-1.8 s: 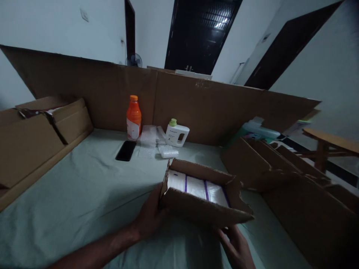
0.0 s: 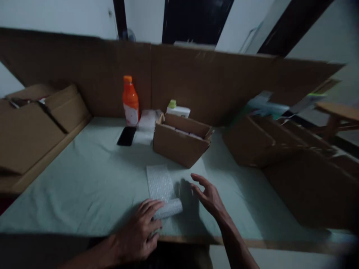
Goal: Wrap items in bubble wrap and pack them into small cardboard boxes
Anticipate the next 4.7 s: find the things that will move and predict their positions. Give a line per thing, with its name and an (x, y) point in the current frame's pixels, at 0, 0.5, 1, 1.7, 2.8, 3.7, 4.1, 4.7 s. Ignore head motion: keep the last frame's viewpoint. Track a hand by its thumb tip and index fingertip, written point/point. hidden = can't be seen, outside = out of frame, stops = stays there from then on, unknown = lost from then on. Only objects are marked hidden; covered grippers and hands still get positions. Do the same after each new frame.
small cardboard box with white and purple packs: (181, 140) (181, 140) (181, 140) (181, 140) (182, 140) (167, 139) stops
long bubble wrap strip: (163, 193) (160, 201) (167, 195) (165, 194) (161, 188) (161, 188) (159, 188) (153, 187)
left hand: (151, 234)/(161, 230) (148, 181)/(151, 168) (136, 181)/(138, 181) (142, 183)/(146, 183) (160, 148)/(158, 135) (148, 190)/(154, 187) (149, 191)/(155, 189) (151, 184)/(150, 176)
right hand: (191, 184)/(188, 176) (176, 233)/(162, 222) (209, 210)/(196, 204) (189, 207)/(186, 198) (192, 160)/(195, 153) (193, 189)/(191, 183) (197, 187)/(197, 188) (159, 200)/(164, 177)

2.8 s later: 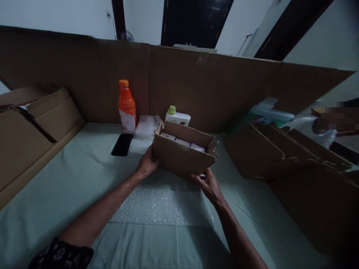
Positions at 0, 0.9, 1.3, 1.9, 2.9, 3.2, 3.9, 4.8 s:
small cardboard box with white and purple packs: (183, 152) (167, 152) stops
long bubble wrap strip: (160, 207) (159, 207) (157, 207) (150, 211) (149, 203) (151, 204) (155, 211) (170, 141)
left hand: (159, 160)/(157, 145) (145, 210)/(152, 206) (145, 212)/(153, 208) (148, 207)/(147, 195) (137, 209)/(143, 207) (137, 209)/(143, 206) (136, 210)/(139, 203) (151, 139)/(151, 140)
right hand: (194, 174)/(197, 165) (196, 209)/(193, 201) (200, 206)/(200, 207) (156, 232)/(163, 202) (161, 207)/(157, 206) (172, 199)/(173, 197) (176, 214)/(180, 212) (188, 143)/(188, 143)

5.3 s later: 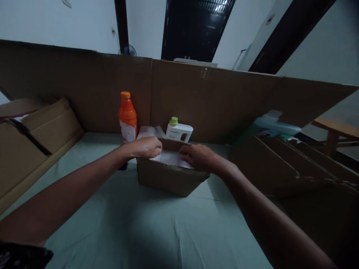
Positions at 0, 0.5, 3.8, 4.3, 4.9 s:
cardboard box with red and pink packets: (259, 166) (259, 166) (240, 186) (188, 215) (191, 185)
left hand: (157, 148)/(157, 152) (133, 164)/(132, 152) unknown
right hand: (185, 154)/(183, 156) (210, 182)/(208, 172) (249, 202)/(243, 203) outside/(229, 233) (201, 214)/(204, 208)

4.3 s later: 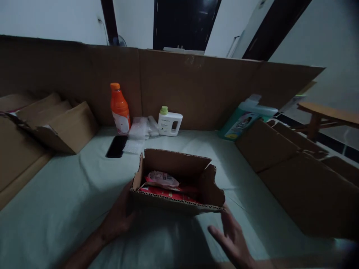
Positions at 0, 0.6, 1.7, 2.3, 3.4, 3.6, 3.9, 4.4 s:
cardboard box with red and pink packets: (176, 185) (179, 162) (174, 160) stops
short bubble wrap sheet: (134, 146) (134, 146) hidden (126, 203) (118, 224) (120, 217) (119, 212) (127, 235)
left hand: (140, 207)/(138, 184) (147, 183)/(147, 163) unknown
right hand: (209, 220)/(210, 196) (189, 186)/(192, 183) (188, 209)/(191, 194) (144, 227)/(140, 213) (131, 236)/(124, 227) (131, 235)/(125, 224) (128, 221)/(124, 215) (127, 247)/(132, 223)

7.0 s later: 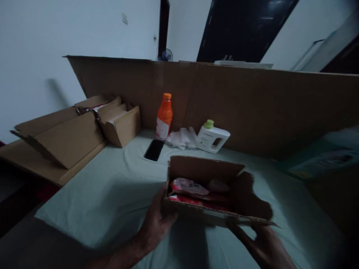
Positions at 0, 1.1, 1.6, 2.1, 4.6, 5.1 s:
cardboard box with red and pink packets: (213, 194) (97, 152) stops
cardboard box with red snack bag: hidden hidden outside outside (267, 228) (247, 248)
left hand: (176, 210)/(174, 200) (100, 188)/(92, 181) (142, 174)/(140, 162) (162, 158)/(152, 149) (210, 228)/(209, 208) unknown
right hand: (230, 220)/(230, 221) (113, 176)/(110, 165) (159, 200)/(156, 190) (181, 216)/(182, 207) outside outside

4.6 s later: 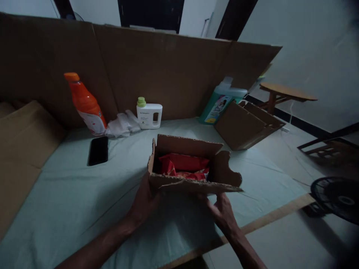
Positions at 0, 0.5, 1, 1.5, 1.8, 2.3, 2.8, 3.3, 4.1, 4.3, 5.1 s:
cardboard box with red snack bag: (192, 168) (189, 187) (189, 135) (171, 140) stops
short bubble wrap sheet: hidden hidden hidden hidden hidden (125, 121) (123, 169) (122, 192) (128, 215) (126, 215) (126, 221)
right hand: (203, 194)/(204, 192) (203, 208)/(203, 208) unknown

